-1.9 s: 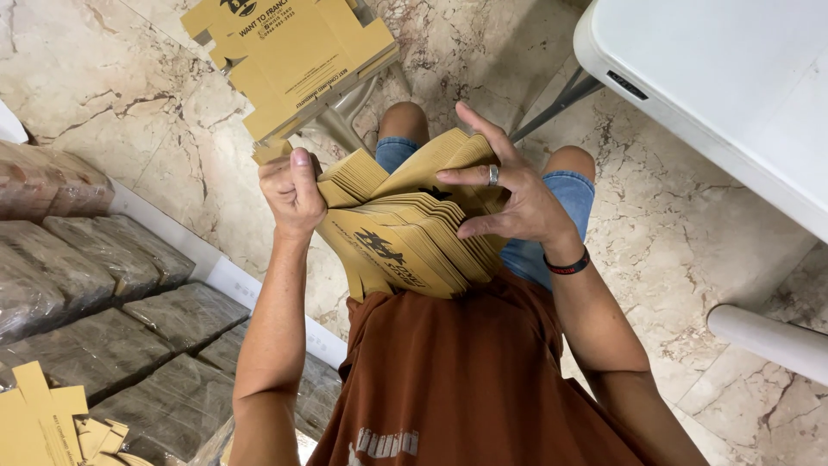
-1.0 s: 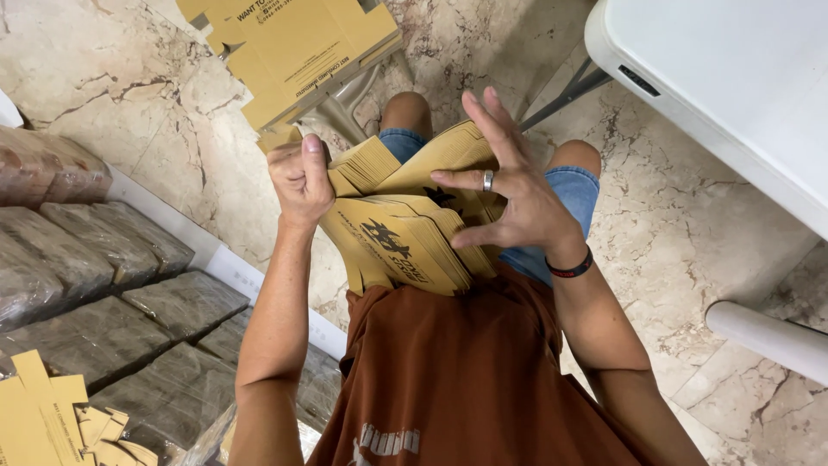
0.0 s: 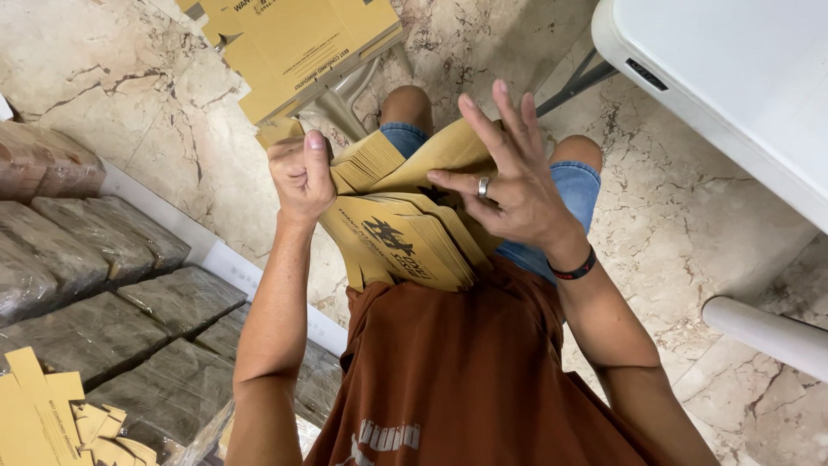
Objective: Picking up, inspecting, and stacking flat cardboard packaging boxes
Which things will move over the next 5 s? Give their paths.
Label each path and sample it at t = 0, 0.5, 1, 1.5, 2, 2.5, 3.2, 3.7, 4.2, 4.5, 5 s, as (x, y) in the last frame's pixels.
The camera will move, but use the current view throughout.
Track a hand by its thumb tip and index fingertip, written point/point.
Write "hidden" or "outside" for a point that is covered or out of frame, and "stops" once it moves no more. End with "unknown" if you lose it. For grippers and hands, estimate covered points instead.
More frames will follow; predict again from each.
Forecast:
right hand: (466, 174)/(431, 168) (447, 236)/(428, 178) (451, 227)/(430, 177) (450, 223)/(430, 180) (441, 181)/(430, 166) (437, 247)/(419, 183) (446, 244)/(422, 186) (447, 244)/(422, 188) (446, 241)/(422, 190) (443, 195)/(428, 182) (451, 184)/(436, 182)

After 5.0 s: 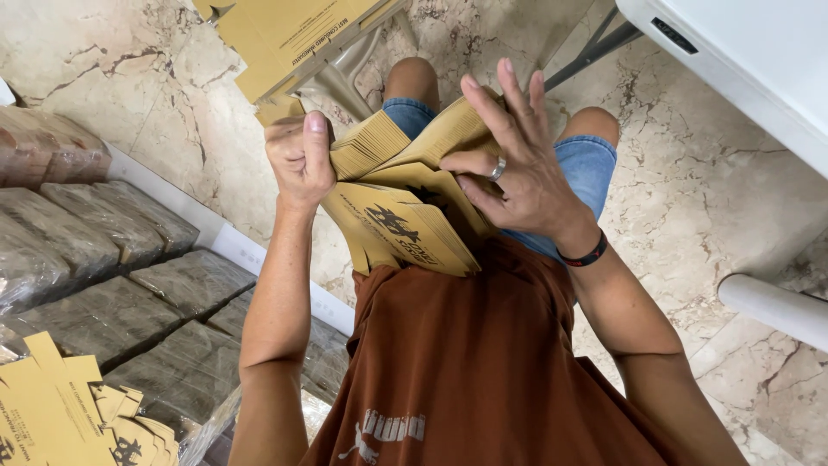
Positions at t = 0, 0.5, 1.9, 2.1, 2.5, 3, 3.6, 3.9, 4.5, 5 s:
thick stack of flat printed cardboard boxes: (408, 189) (409, 186) (405, 194) (406, 194) (405, 194) (405, 196) (424, 175) (437, 155) (415, 182) (410, 177)
thin bunch of flat printed cardboard boxes: hidden hidden hidden hidden hidden hidden hidden (405, 256) outside outside
left hand: (314, 115)/(303, 163) (318, 110)/(306, 160) (308, 128)/(298, 172) (308, 130)/(299, 174) (307, 135)/(301, 177) (308, 134)/(301, 178) (419, 88)/(395, 103) (437, 131)/(414, 78) (386, 134)/(396, 96) (380, 145)/(396, 93)
right hand: (458, 164)/(442, 162) (439, 225)/(441, 179) (441, 240)/(419, 179) (442, 237)/(418, 180) (443, 241)/(418, 183) (439, 218)/(422, 181) (455, 188)/(468, 157) (461, 250)/(454, 233) outside outside

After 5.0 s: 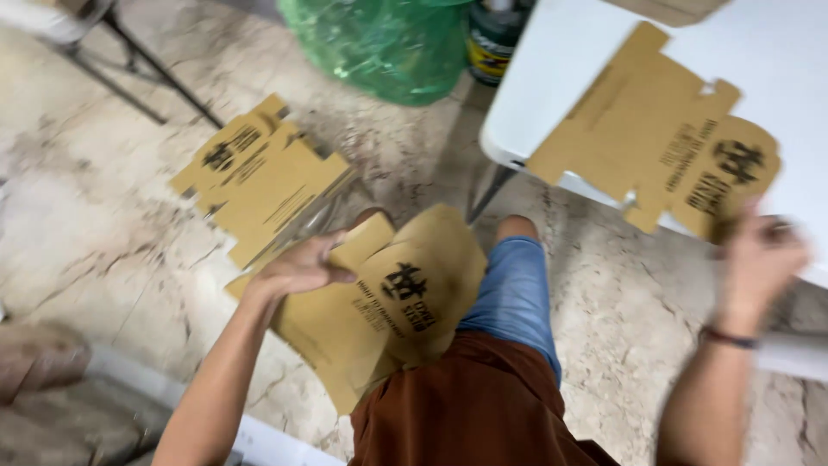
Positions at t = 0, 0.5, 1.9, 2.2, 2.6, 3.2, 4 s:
thick stack of flat printed cardboard boxes: (375, 298) (379, 296) (712, 65) (725, 56) (475, 12) (231, 165) (252, 178)
thin bunch of flat printed cardboard boxes: (653, 136) (627, 169) stops
left hand: (347, 277)/(354, 239) (346, 281)/(344, 253) (598, 102)/(583, 73) (587, 108)/(593, 56) (383, 113)/(338, 54) (222, 223)/(197, 205) (258, 271)/(233, 248)
right hand: (746, 195)/(749, 225) (496, 277)/(479, 258) (735, 133)/(766, 139) (751, 154)/(770, 137) unknown

